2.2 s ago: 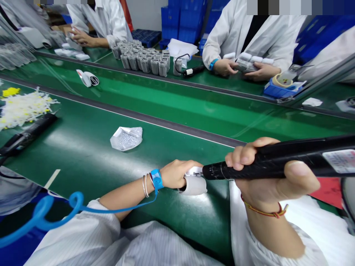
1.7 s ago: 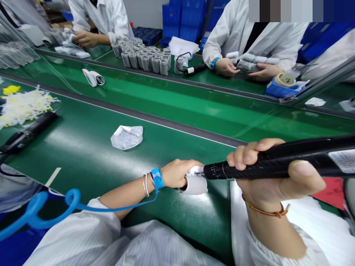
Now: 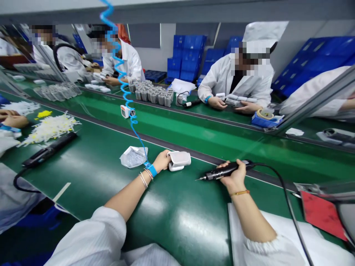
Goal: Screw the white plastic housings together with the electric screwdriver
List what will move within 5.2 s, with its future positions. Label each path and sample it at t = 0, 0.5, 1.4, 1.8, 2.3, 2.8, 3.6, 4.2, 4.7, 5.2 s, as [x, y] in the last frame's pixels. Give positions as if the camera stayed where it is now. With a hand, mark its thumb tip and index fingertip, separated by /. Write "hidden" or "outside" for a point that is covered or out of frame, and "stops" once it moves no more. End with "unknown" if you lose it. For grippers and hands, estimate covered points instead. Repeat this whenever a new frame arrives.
black electric screwdriver: [226, 171] [225, 168] [224, 167] [229, 168] [228, 168] [227, 169] [224, 166] [224, 166] [225, 166] [275, 170]
white plastic housing with grey cuff: [179, 160] [261, 142] stops
white plastic housing with grey cuff: [128, 112] [128, 112] [128, 112] [128, 112] [128, 112] [128, 112] [128, 112] [182, 124] [191, 161] [192, 194]
left hand: [175, 156]/[174, 156] [183, 137]/[179, 131] [136, 155]/[135, 156] [189, 175]/[186, 175] [196, 177]/[191, 175] [195, 176]/[190, 175] [181, 136]/[178, 126] [175, 129]/[174, 122] [179, 151]/[179, 149] [186, 191]/[190, 175]
right hand: [238, 158]/[232, 160] [232, 157]/[227, 160] [232, 157]/[227, 160] [238, 160]/[231, 161] [238, 160]/[232, 161] [237, 160]/[231, 161] [235, 157]/[229, 160] [235, 156]/[229, 160] [235, 157]/[230, 160] [298, 162]/[276, 156]

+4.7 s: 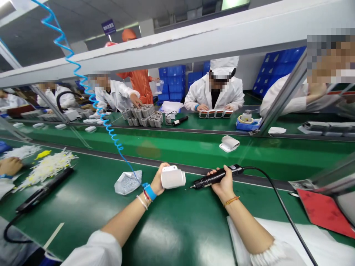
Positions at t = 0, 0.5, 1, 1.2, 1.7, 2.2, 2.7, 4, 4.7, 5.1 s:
black electric screwdriver: [216, 177] [247, 173] [232, 183] [225, 181] [220, 180] stops
white plastic housing with grey cuff: [173, 177] [162, 208] [168, 200] [167, 198] [161, 196] [158, 195] [153, 197] [162, 152] stops
left hand: [170, 169]/[170, 167] [182, 211]/[183, 192] [184, 216]/[190, 201] [184, 215]/[190, 201] [185, 215]/[192, 202] [185, 214]/[192, 201] [177, 198]/[178, 189] [174, 179]/[177, 174] [131, 184]/[131, 186] [129, 182]/[129, 181]
right hand: [223, 166]/[220, 170] [260, 163]/[244, 160] [229, 174]/[225, 174] [220, 179]/[214, 173] [219, 180]/[209, 174] [219, 178]/[210, 173] [230, 167]/[224, 169] [225, 168]/[222, 171] stops

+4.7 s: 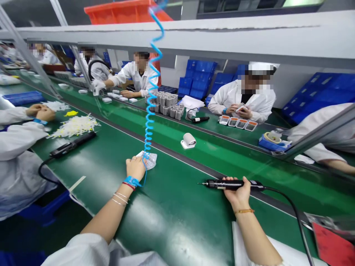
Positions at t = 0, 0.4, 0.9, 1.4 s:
left hand: [146, 163]/[145, 164] [145, 160]/[145, 160] [197, 192]/[197, 188] [201, 194]/[198, 187]

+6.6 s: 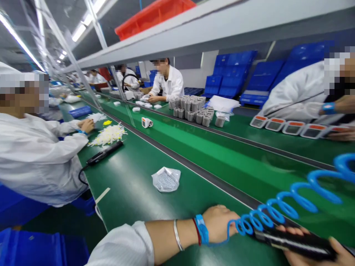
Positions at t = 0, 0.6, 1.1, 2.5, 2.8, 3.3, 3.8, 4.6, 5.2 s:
black electric screwdriver: [297, 244] [307, 248] [305, 245] [301, 242] [302, 242] [302, 242] [299, 240] [302, 241] [303, 242]
white plastic housing with grey cuff: [146, 123] [146, 123] [146, 123] [146, 123] [146, 123] [146, 123] [146, 123] [182, 139] [220, 188]
left hand: [239, 230]/[240, 225] [233, 221]/[231, 222] [230, 217]/[229, 219] [233, 226]/[235, 219] [233, 227]/[235, 219] [234, 228]/[236, 219] [236, 228]/[238, 210] [189, 144]/[186, 136] [215, 183]/[222, 183]
right hand: [323, 242]/[314, 233] [337, 244]/[316, 240] [328, 239]/[313, 238] [311, 230]/[307, 235] [311, 230]/[308, 235] [312, 231]/[309, 236] [310, 229]/[308, 234] [307, 228]/[309, 232] [310, 228]/[310, 234]

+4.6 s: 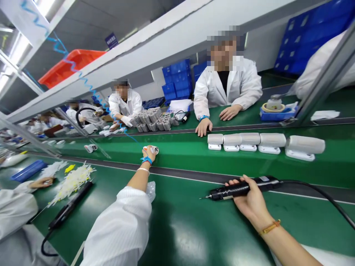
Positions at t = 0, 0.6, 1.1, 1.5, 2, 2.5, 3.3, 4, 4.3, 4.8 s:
black electric screwdriver: [242, 188] [242, 189] [285, 184] [276, 191] [256, 206] [259, 206] [276, 186] [251, 187] [250, 187] [248, 190]
white plastic housing with grey cuff: [152, 151] [181, 187] [196, 229] [198, 223] [201, 222] [201, 222] [194, 219] [184, 142] stops
left hand: [157, 153]/[152, 147] [175, 178]/[184, 175] [205, 220]/[202, 201] [207, 236]/[215, 220] [206, 236]/[215, 222] [206, 235]/[216, 223] [203, 223]/[205, 212] [187, 166]/[179, 158] [190, 169]/[190, 165] [142, 197]/[140, 196]
right hand: [241, 177]/[243, 179] [241, 176]/[243, 181] [297, 174]/[285, 173] unknown

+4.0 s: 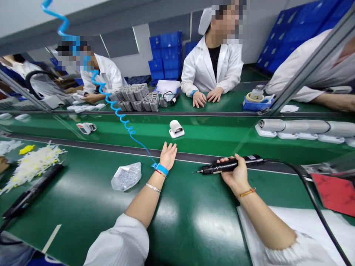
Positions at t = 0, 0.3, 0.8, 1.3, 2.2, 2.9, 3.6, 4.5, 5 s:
black electric screwdriver: [230, 165] [230, 165] [227, 168] [223, 168] stops
left hand: [175, 147]/[167, 140] [178, 151]/[178, 147] [126, 178]/[124, 177] [126, 176]/[125, 178] [189, 183]/[183, 183] stops
right hand: [234, 154]/[233, 158] [234, 154]/[233, 158] [229, 157]/[229, 161] [223, 159]/[223, 162] [228, 159]/[226, 163] stops

